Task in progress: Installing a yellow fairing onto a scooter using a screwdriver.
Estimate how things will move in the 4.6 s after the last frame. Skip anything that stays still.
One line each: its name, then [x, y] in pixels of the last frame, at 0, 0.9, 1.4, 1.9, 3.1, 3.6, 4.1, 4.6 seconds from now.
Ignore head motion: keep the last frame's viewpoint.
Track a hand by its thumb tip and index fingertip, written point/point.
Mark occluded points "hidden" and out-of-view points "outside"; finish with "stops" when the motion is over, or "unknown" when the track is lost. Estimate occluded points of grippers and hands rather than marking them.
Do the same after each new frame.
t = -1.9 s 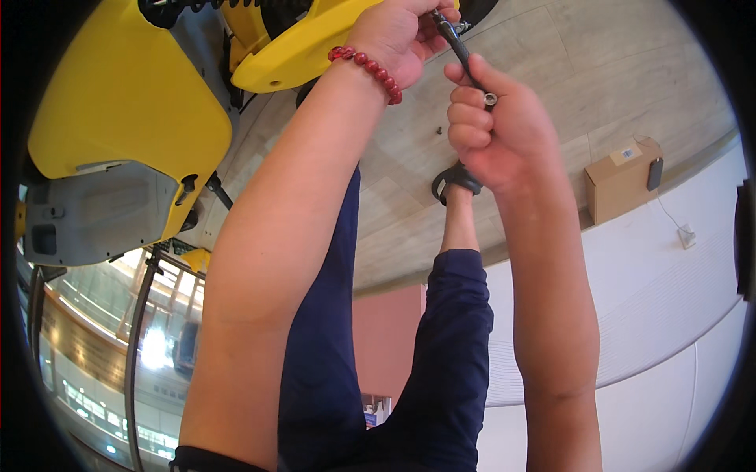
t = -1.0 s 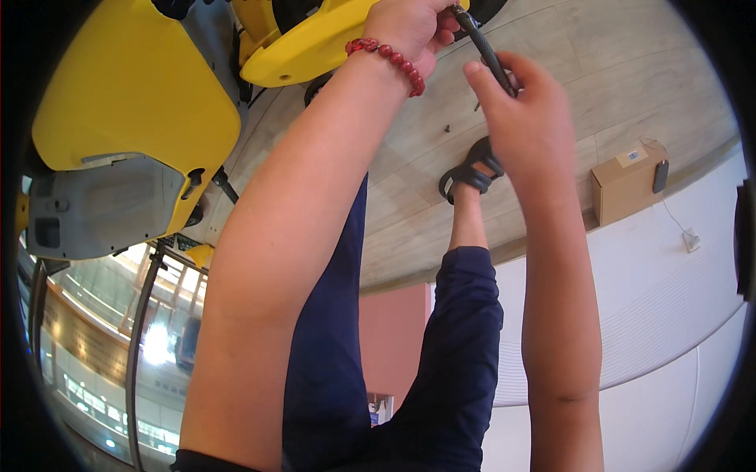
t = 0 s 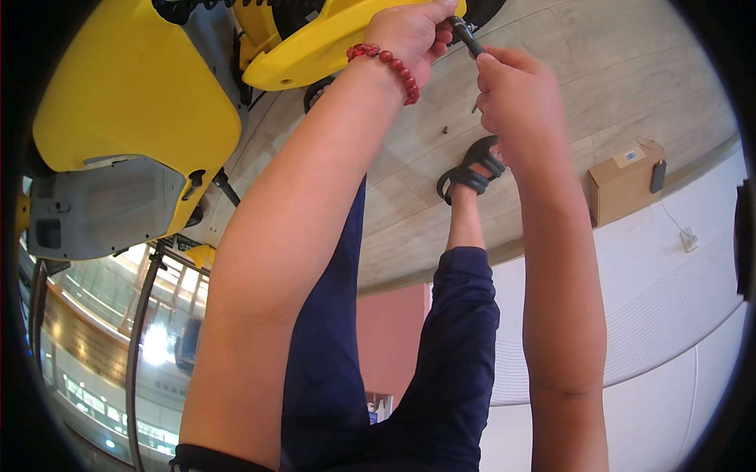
right hand: [484, 55]/[486, 51] [489, 43]/[457, 52] [481, 58]/[484, 94] [494, 45]/[475, 71] [485, 55]/[460, 64] [486, 50]/[469, 73] [486, 49]/[450, 70] [494, 60]/[464, 67]

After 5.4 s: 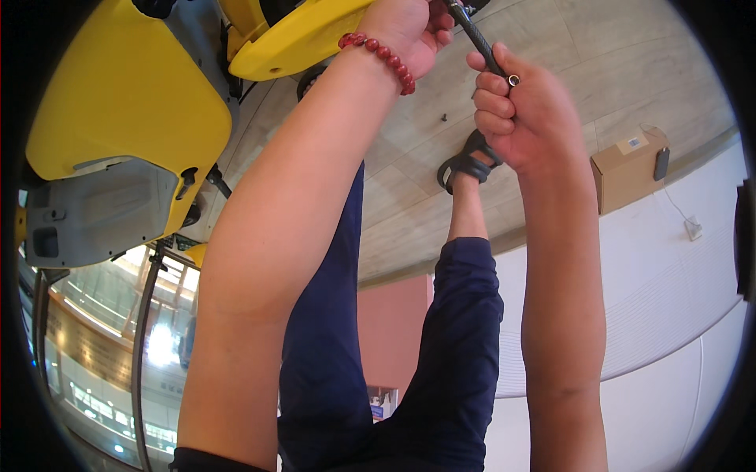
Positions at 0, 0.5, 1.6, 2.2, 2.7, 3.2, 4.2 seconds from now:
black-handled screwdriver: [478, 41] [477, 36] [478, 36] [476, 34] [466, 24] [479, 40] [470, 47]
right hand: [496, 46]/[463, 57] [490, 38]/[475, 39] [465, 48]/[483, 38] [470, 47]/[468, 56] [488, 36]/[463, 47] [488, 28]/[462, 36] [474, 42]/[460, 46]

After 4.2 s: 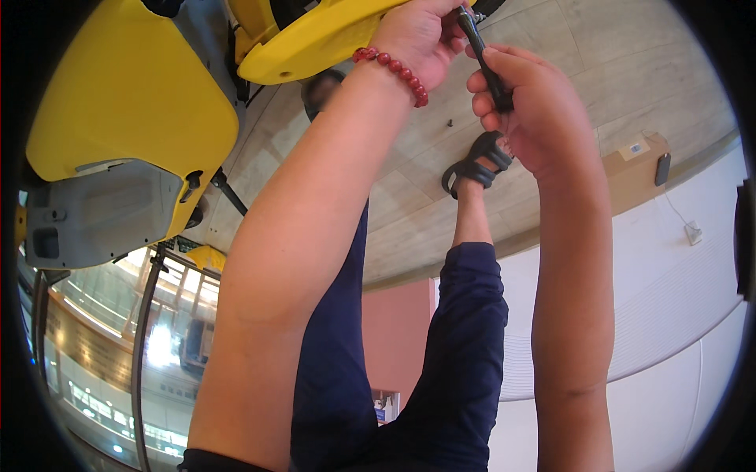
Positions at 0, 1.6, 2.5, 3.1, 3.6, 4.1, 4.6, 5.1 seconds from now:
black-handled screwdriver: [482, 57] [401, 120] [440, 153] [314, 90] [289, 83] [303, 117] [299, 108] [308, 110]
long black screw: hidden hidden hidden hidden outside outside outside [489, 1]
left hand: outside [375, 83]/[415, 110] [431, 141]/[452, 172] [338, 68]/[318, 38] [316, 56]/[305, 36] [275, 59]/[313, 57] [251, 53]/[319, 42] [256, 57]/[324, 43]
right hand: [488, 52]/[473, 55] [453, 36]/[452, 28] outside outside outside outside outside [496, 3]/outside

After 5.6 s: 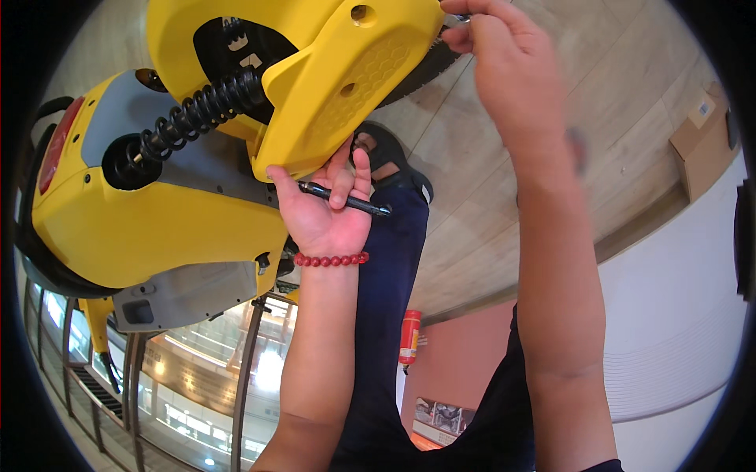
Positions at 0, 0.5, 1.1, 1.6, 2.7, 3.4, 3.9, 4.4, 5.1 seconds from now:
black-handled screwdriver: [338, 198] [333, 201] [330, 205] [332, 150] [302, 140] [309, 137] [314, 131] [324, 128] [331, 122]
long black screw: hidden hidden hidden hidden [433, 15] [373, 21] [365, 18] [367, 14] hidden
left hand: [268, 165]/[325, 126] [261, 166]/[327, 127] [286, 160]/[342, 140] [354, 126]/[322, 97] [322, 118]/[299, 74] [327, 117]/[303, 76] [329, 117]/[308, 74] [337, 119]/[317, 71] [338, 115]/[318, 72]
right hand: [453, 21]/[445, 2] [396, 13]/outside [394, 10]/outside [395, 10]/outside [432, 35]/outside [397, 35]/[398, 21] [381, 31]/[384, 22] [380, 19]/[392, 20] [373, 24]/[388, 23]

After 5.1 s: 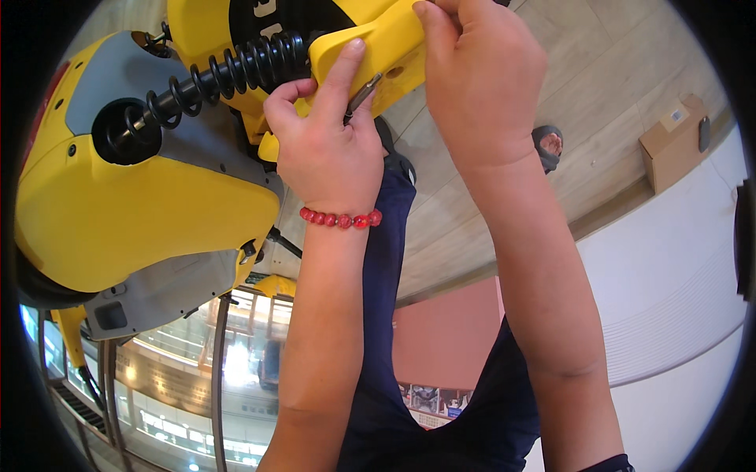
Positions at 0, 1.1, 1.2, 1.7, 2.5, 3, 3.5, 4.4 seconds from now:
right hand: [434, 14]/[448, 17] [446, 0]/[460, 17] [443, 8]/[458, 24] [445, 7]/[451, 4] [443, 16]/[457, 20] stops

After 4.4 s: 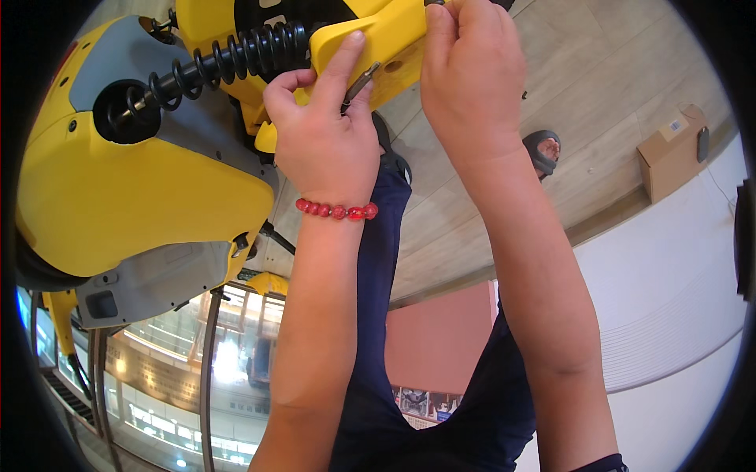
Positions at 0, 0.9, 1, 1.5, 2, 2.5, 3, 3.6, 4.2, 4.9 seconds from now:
black-handled screwdriver: [353, 92] [495, 134] [507, 138] [513, 96] [508, 83] [509, 93] stops
left hand: [361, 86]/[354, 40] [495, 107]/[497, 85] [475, 98]/[476, 73] [491, 74]/[502, 51] [489, 64]/[502, 47] [488, 57]/[505, 53] [498, 51]/[516, 56] [487, 53]/[510, 57] [490, 54]/[510, 67] [503, 62]/[515, 62]
right hand: [443, 14]/[459, 20] [504, 182]/[499, 157] [519, 178]/[518, 157] [516, 133]/[522, 113] [516, 121]/[522, 101] [518, 124]/[513, 137] [530, 106]/[555, 90] [515, 109]/[514, 149] [514, 124]/[513, 122] [558, 122]/[520, 119]

